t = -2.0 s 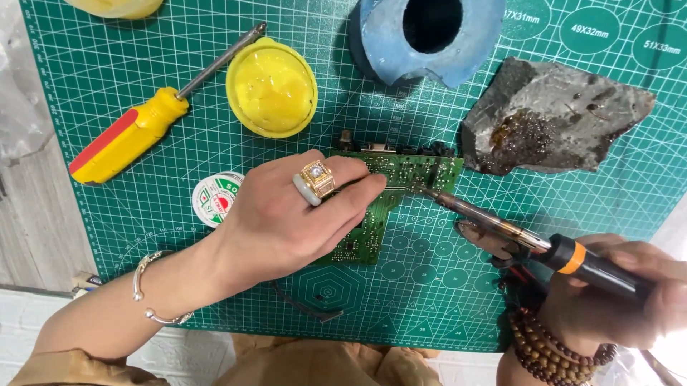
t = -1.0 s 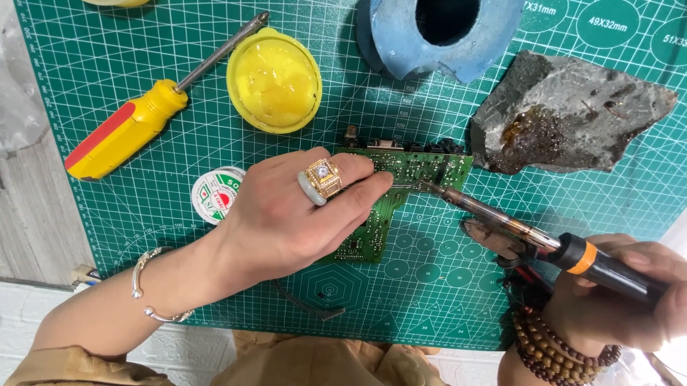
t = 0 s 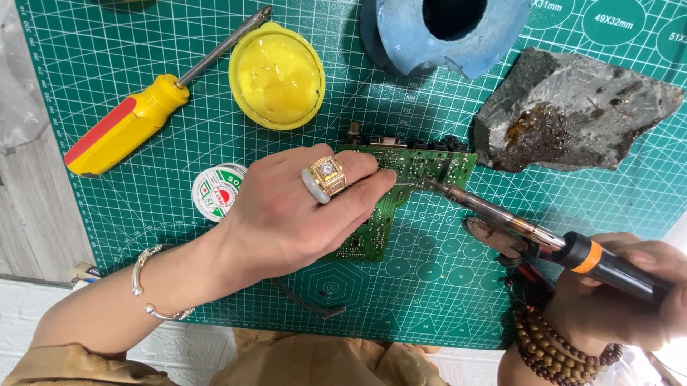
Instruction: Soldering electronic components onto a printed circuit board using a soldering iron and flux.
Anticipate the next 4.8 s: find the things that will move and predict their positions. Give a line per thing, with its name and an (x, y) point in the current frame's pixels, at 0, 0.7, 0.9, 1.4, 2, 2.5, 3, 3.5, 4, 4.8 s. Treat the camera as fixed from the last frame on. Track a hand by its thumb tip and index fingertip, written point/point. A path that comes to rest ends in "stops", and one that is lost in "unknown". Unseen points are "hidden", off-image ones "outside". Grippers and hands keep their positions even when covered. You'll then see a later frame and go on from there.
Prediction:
right hand: outside/(639, 267) outside/(641, 266) outside/(639, 269) outside/(642, 269) outside/(640, 267) outside/(639, 267) outside/(640, 268) outside/(649, 265) outside/(652, 274) outside/(653, 266)

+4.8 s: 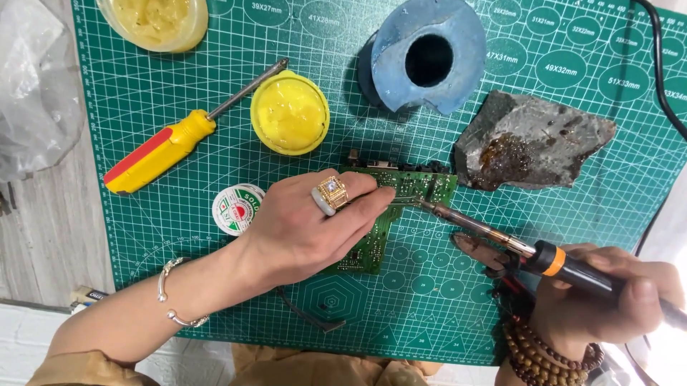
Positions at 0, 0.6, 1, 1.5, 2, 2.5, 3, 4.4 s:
right hand: (644, 278)/(616, 270) (648, 285)/(611, 268) (648, 283)/(610, 271) (650, 282)/(611, 270) (649, 285)/(612, 267) (651, 284)/(611, 267) (649, 283)/(613, 266) (659, 284)/(620, 273)

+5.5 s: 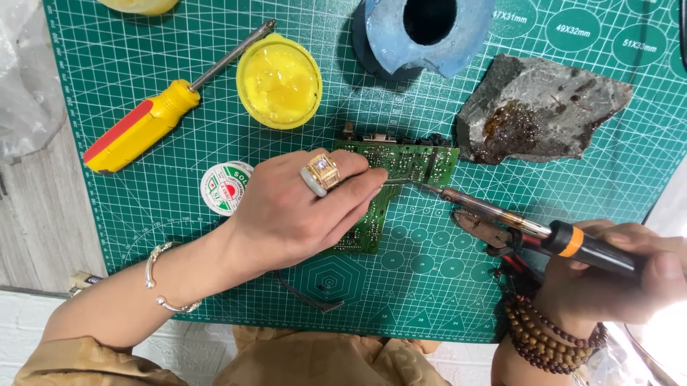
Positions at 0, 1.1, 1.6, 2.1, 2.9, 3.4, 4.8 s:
right hand: (671, 261)/(633, 246) (658, 251)/(621, 243) (665, 251)/(630, 247) (666, 250)/(632, 247) (669, 251)/(632, 244) (668, 249)/(630, 244) (673, 253)/(639, 247)

